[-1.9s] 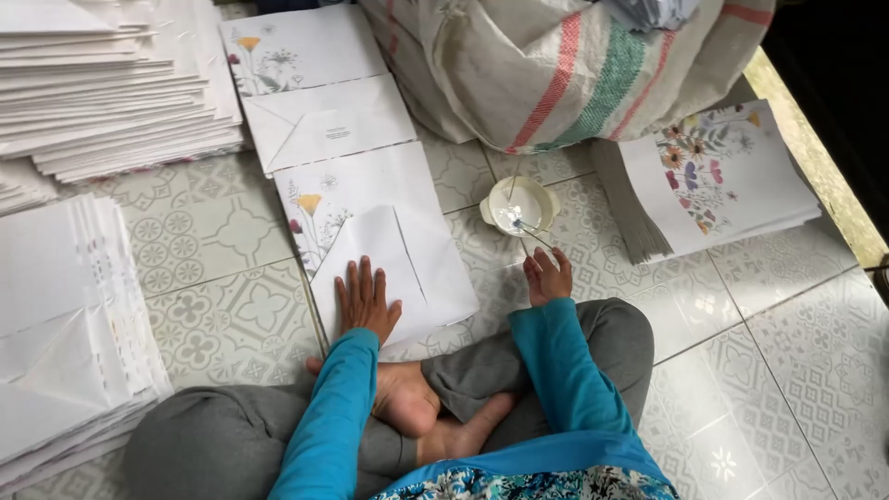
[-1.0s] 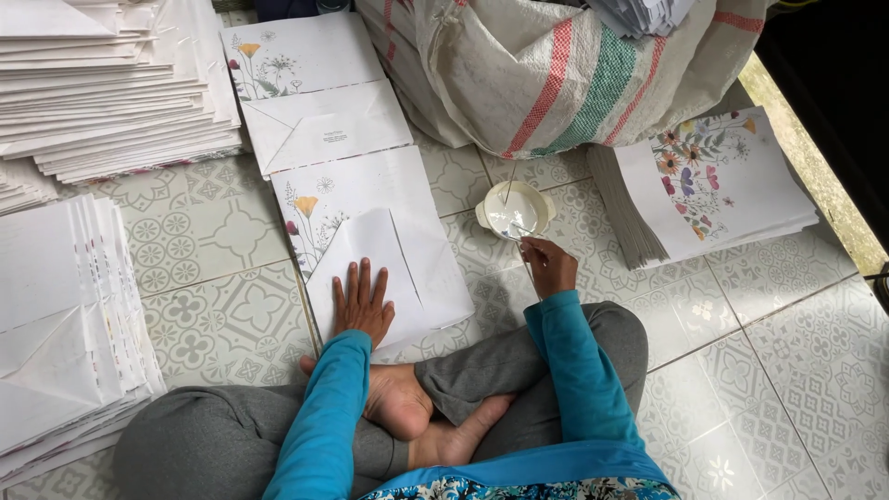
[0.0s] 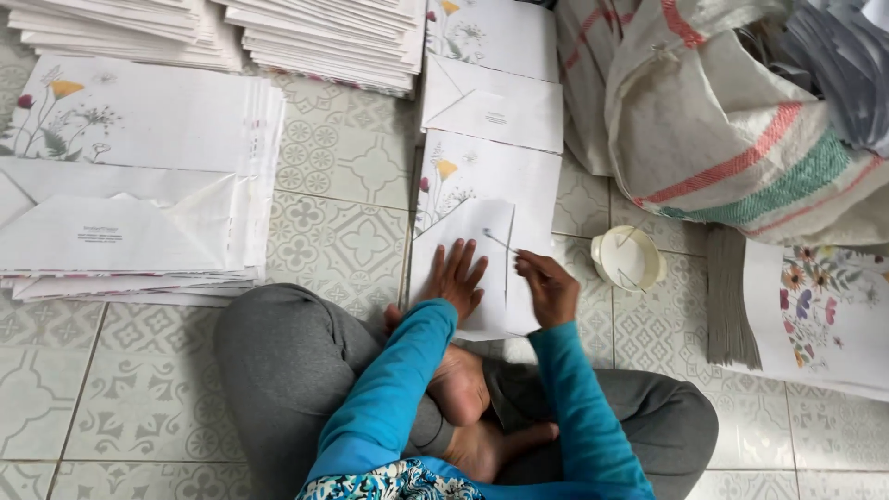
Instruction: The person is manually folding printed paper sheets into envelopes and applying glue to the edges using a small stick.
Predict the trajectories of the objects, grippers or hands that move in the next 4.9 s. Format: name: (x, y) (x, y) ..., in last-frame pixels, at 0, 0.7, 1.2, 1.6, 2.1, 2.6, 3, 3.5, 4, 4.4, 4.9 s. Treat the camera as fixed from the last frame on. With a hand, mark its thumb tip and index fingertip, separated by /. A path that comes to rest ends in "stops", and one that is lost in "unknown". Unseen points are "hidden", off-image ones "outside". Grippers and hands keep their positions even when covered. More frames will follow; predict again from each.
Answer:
thin glue stick with blue tip: (507, 247) (469, 224) (457, 225) (447, 239) (469, 220) (442, 239) (479, 211) (550, 218) (547, 238) (545, 228) (557, 248)
right hand: (519, 263)/(519, 251) (478, 232)/(470, 225) (473, 235)/(465, 226) (455, 247)/(446, 241) (482, 226)/(474, 221) (460, 248)/(450, 242) (491, 217)/(484, 211) (566, 226)/(564, 220) (558, 240)/(554, 237) (550, 226)/(546, 223) (564, 248)/(562, 244)

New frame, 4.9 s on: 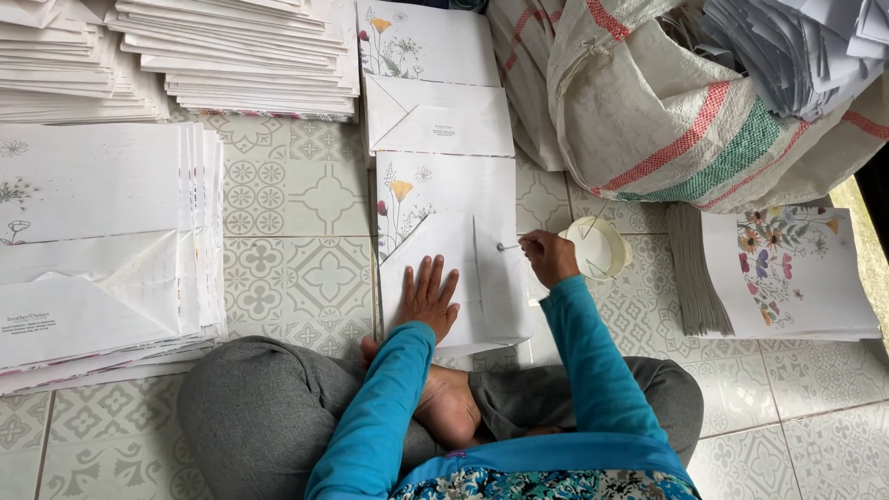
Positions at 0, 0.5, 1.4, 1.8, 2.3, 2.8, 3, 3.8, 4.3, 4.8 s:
thin glue stick with blue tip: (520, 244) (508, 230) (558, 321) (542, 341) (554, 344) (552, 339) (584, 298) (606, 283) (555, 346) (553, 350)
left hand: (456, 304)/(455, 273) (457, 304)/(455, 273) (469, 346)/(467, 303) (486, 356)/(472, 303) stops
right hand: (526, 244)/(523, 240) (515, 230)/(511, 226) (574, 320)/(569, 320) (552, 328)/(554, 341) (560, 338)/(555, 337) (561, 335)/(557, 333) (599, 302)/(594, 299) (618, 289)/(612, 286) (568, 341)/(563, 341) (562, 344)/(558, 345)

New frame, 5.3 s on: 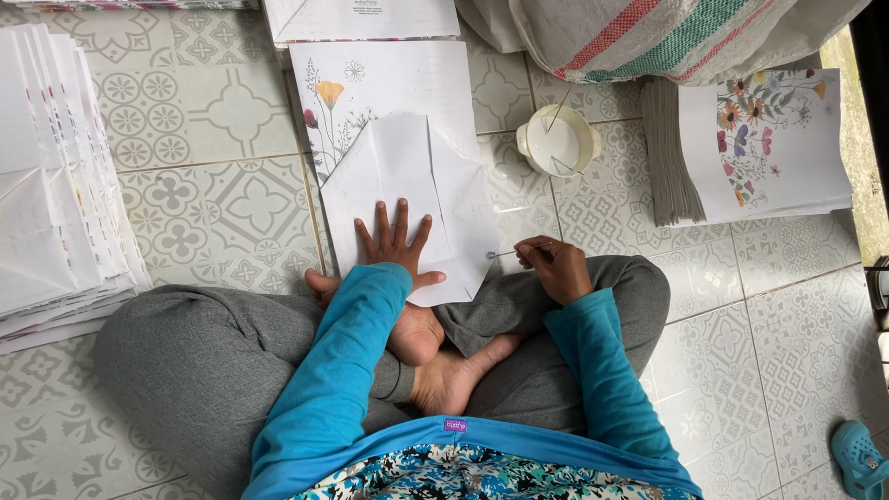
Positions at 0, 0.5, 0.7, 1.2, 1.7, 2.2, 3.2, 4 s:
thin glue stick with blue tip: (514, 253) (493, 277) (494, 276) (464, 286) (461, 286) (459, 292) (463, 287) (485, 294)
right hand: (524, 244)/(519, 250) (508, 264)/(502, 268) (508, 263)/(503, 267) (484, 271)/(480, 279) (474, 274)/(469, 275) (480, 277)/(471, 279) (474, 280)/(465, 282) (504, 289)/(492, 291)

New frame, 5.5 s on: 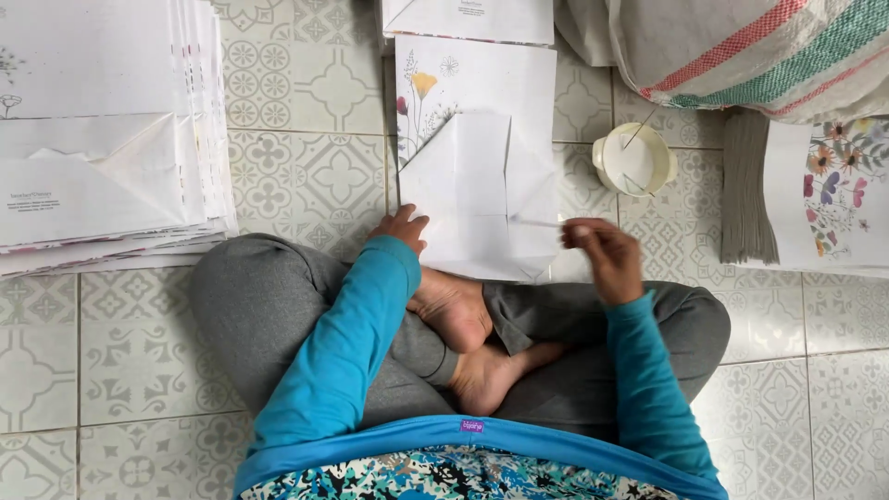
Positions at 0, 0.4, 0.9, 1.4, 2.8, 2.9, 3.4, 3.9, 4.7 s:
thin glue stick with blue tip: (543, 224) (477, 241) (477, 245) (470, 249) (482, 261) (477, 259) (489, 266) (475, 263) (508, 276)
left hand: (424, 241)/(424, 218) (425, 230)/(427, 202) (430, 261)/(433, 192) (428, 250)/(432, 195) (422, 256)/(435, 201) stops
right hand: (577, 226)/(567, 223) (497, 233)/(491, 236) (498, 238)/(492, 239) (489, 238)/(483, 241) (498, 247)/(496, 251) (490, 247)/(489, 251) (501, 256)/(499, 260) (485, 254)/(482, 257) (525, 267)/(521, 268)

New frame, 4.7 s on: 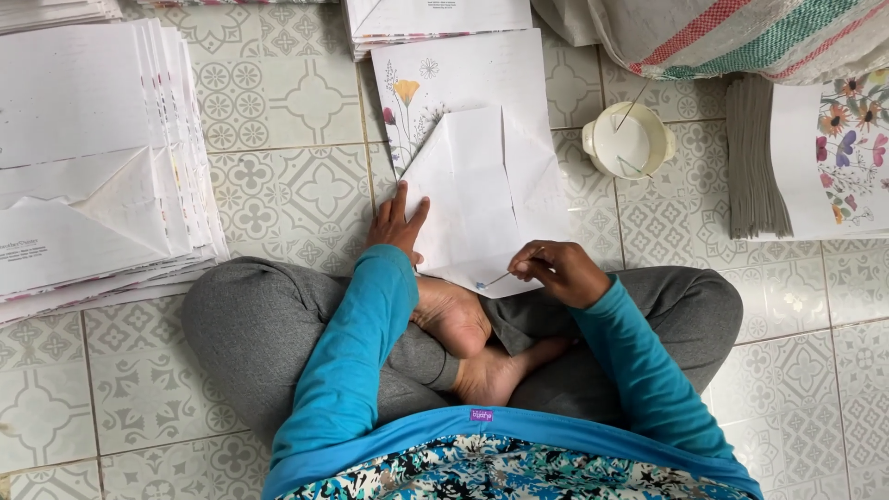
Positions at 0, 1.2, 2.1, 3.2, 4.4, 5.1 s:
white floral paper bag: (469, 156) (469, 156) (467, 150) (472, 155) (477, 159) (476, 175)
thin glue stick with blue tip: (503, 275) (610, 175) stops
left hand: (419, 257)/(425, 199) (448, 265)/(454, 204) (453, 244)/(453, 193) (418, 210)/(449, 184) (454, 220)/(462, 186) (452, 200)/(460, 187)
right hand: (518, 265)/(515, 266) (652, 179)/(677, 155) (456, 305)/(448, 288) (558, 260)/(560, 189) (508, 213)/(502, 174) (505, 306)/(494, 265)

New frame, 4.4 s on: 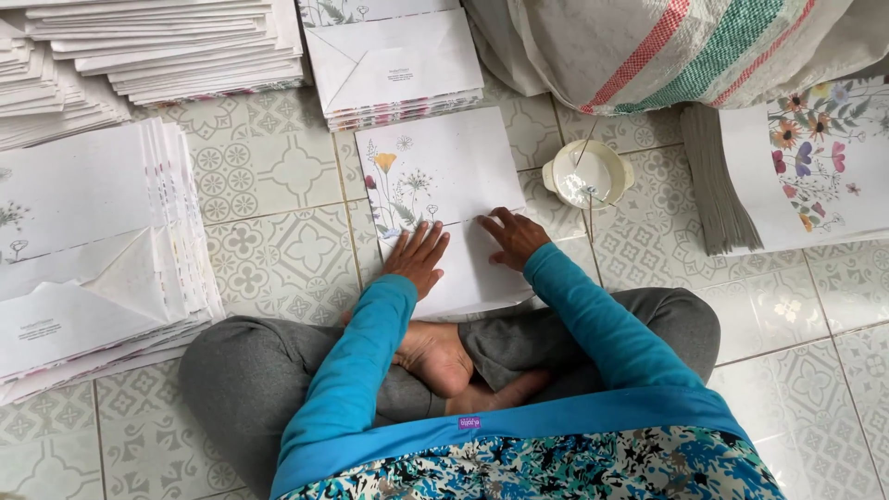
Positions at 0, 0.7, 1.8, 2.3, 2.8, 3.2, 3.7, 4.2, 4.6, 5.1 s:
white floral paper bag: (449, 211) (445, 220) (444, 199) (453, 190) (456, 225) (462, 223) (478, 174) (446, 109) outside outside
left hand: (442, 268)/(447, 236) (438, 250)/(445, 237) (430, 303)/(419, 275) (431, 306)/(415, 288) (407, 268)/(392, 253) (399, 280)/(378, 258) (387, 285)/(363, 257) (354, 233)/(327, 205) (327, 70)/(286, 16) (382, 95)/(340, 43)
right hand: (493, 256)/(481, 221) (494, 345)/(479, 307) (448, 255)/(456, 219) (464, 224)/(481, 186) (498, 267)/(545, 228) (520, 263)/(544, 233) (559, 259)/(612, 214) (526, 196)/(574, 150) (503, 31)/outside (432, 55)/(465, 9)

